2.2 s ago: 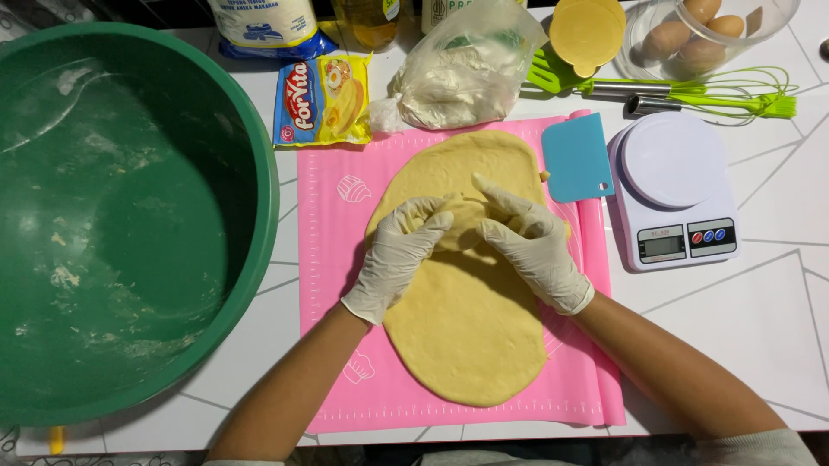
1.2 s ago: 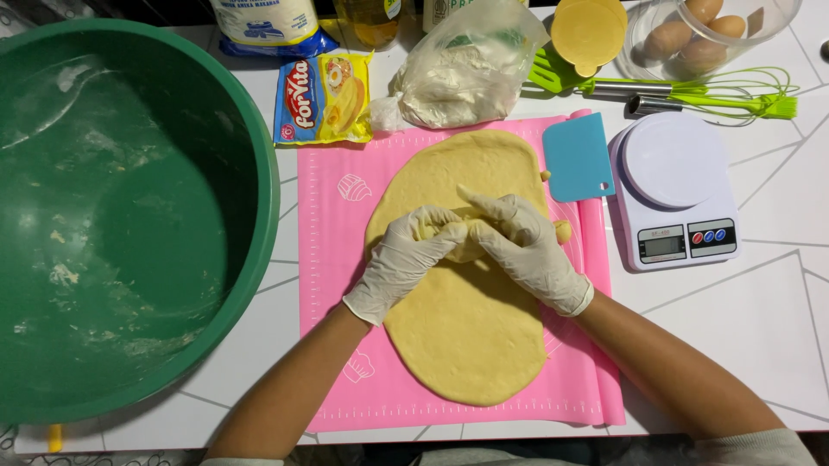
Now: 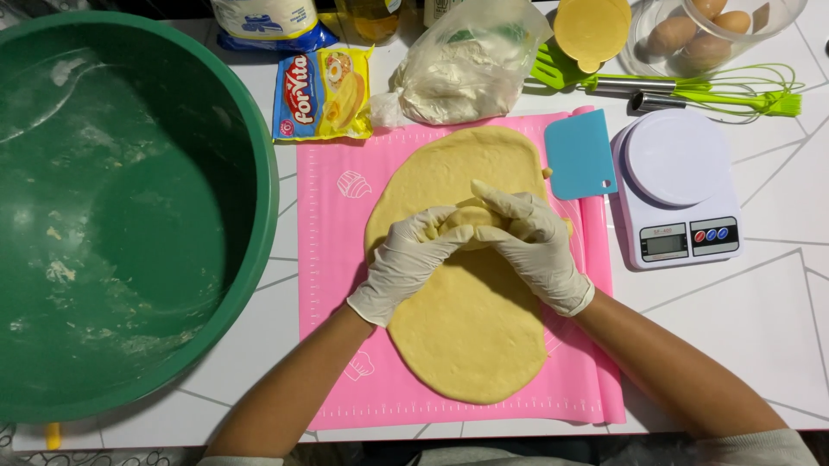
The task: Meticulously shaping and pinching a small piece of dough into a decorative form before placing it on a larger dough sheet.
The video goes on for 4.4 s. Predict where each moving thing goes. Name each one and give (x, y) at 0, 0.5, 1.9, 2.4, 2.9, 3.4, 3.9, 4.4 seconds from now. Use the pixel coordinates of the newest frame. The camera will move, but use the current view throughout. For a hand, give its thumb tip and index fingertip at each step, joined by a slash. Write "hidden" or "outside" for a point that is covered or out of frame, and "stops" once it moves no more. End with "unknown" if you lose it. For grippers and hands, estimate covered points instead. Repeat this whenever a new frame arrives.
right hand: (472, 235)/(486, 190) (480, 220)/(487, 186) (468, 222)/(469, 205) (477, 212)/(486, 190) (474, 218)/(483, 186) (467, 225)/(477, 186) (467, 223)/(474, 194) (454, 232)/(463, 187)

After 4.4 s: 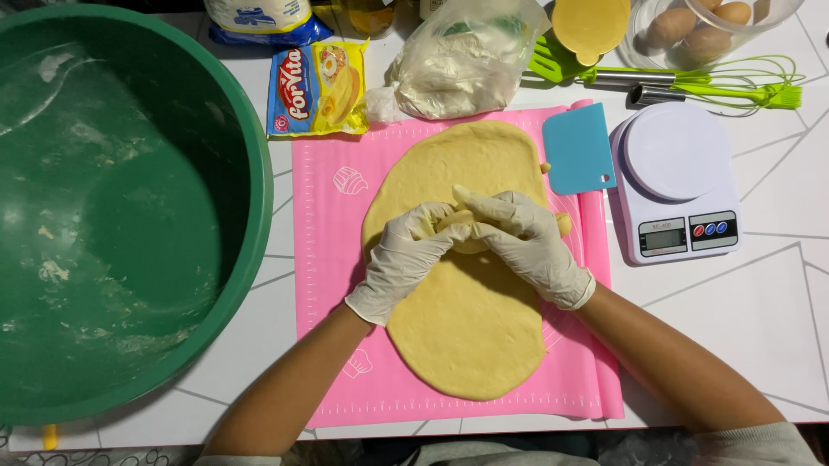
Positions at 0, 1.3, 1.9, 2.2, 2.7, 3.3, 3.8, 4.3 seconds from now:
right hand: (451, 228)/(461, 181) (470, 221)/(468, 189) (464, 217)/(471, 191) (457, 226)/(463, 194) (472, 228)/(486, 185) (463, 226)/(470, 195) (468, 226)/(459, 200) (471, 218)/(469, 210)

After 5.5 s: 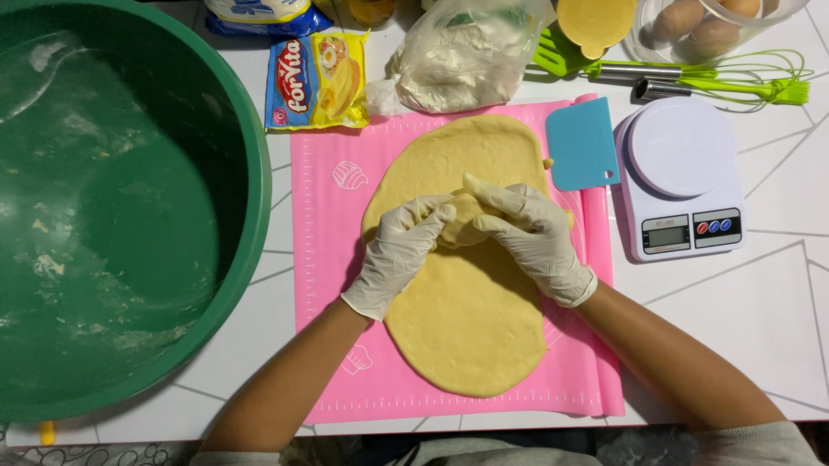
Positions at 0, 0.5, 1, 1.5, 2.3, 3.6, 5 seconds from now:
left hand: (465, 203)/(463, 191) (460, 207)/(456, 189) (468, 208)/(461, 191) (471, 209)/(466, 187) (472, 214)/(467, 200) (464, 206)/(458, 186) (482, 232)/(472, 211)
right hand: (461, 222)/(471, 181) (474, 219)/(478, 176) (469, 226)/(462, 181) (469, 216)/(484, 172) (462, 219)/(473, 178) (464, 214)/(474, 178) (477, 216)/(472, 187)

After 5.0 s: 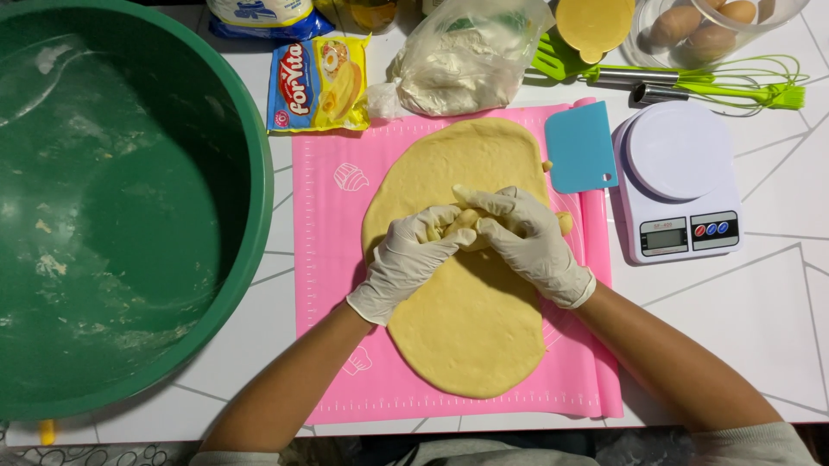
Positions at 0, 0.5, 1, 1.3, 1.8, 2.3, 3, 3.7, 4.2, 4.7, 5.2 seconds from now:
left hand: (482, 234)/(472, 212) (487, 232)/(473, 213) (467, 221)/(459, 206) (487, 216)/(479, 201) (472, 214)/(466, 205) (473, 223)/(464, 209) (473, 213)/(468, 202) (486, 223)/(475, 211) (481, 217)/(475, 206) (467, 211)/(461, 203) (475, 217)/(470, 206)
right hand: (477, 218)/(472, 189) (480, 215)/(485, 176) (449, 229)/(463, 178) (456, 232)/(470, 181) (457, 233)/(465, 199) (462, 232)/(452, 198) (457, 227)/(464, 196) (466, 224)/(470, 194) (463, 225)/(472, 194) (472, 228)/(475, 190) (455, 228)/(462, 195)

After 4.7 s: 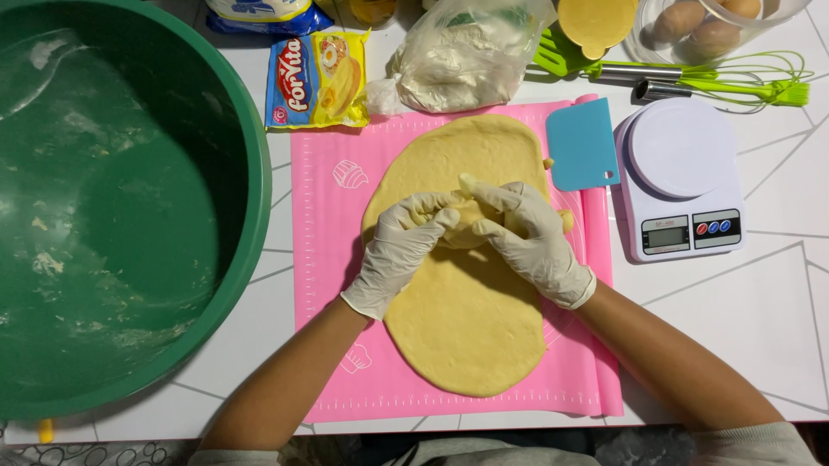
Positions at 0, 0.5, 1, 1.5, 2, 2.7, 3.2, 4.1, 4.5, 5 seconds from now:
left hand: (467, 208)/(462, 200) (476, 214)/(470, 203) (486, 221)/(477, 202) (484, 225)/(472, 205) (490, 229)/(478, 208) (478, 216)/(475, 209) (468, 213)/(465, 199) (477, 216)/(474, 202) (479, 226)/(468, 210) (485, 220)/(476, 204)
right hand: (472, 226)/(476, 187) (456, 226)/(462, 192) (468, 229)/(481, 185) (464, 222)/(471, 185) (460, 220)/(468, 188) (450, 221)/(455, 191) (469, 231)/(478, 189) (470, 212)/(470, 183) (458, 221)/(457, 193) (465, 221)/(472, 177)

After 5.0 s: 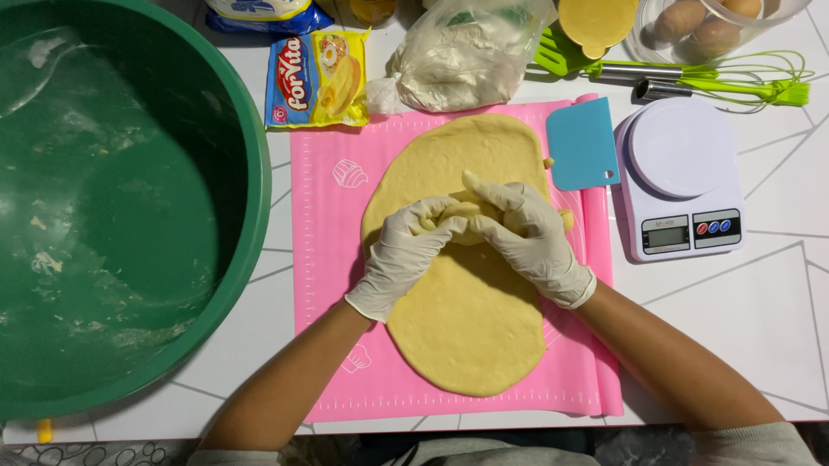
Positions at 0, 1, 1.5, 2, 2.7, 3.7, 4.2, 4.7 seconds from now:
left hand: (485, 219)/(476, 204) (477, 214)/(471, 200) (469, 222)/(461, 202) (485, 220)/(481, 209) (475, 219)/(468, 209) (471, 219)/(467, 206) (473, 213)/(467, 204) (471, 238)/(462, 224)
right hand: (466, 221)/(472, 176) (462, 215)/(471, 180) (464, 221)/(463, 198) (461, 223)/(473, 181) (463, 219)/(469, 189) (485, 204)/(479, 194) (465, 218)/(456, 198) (467, 218)/(477, 189)

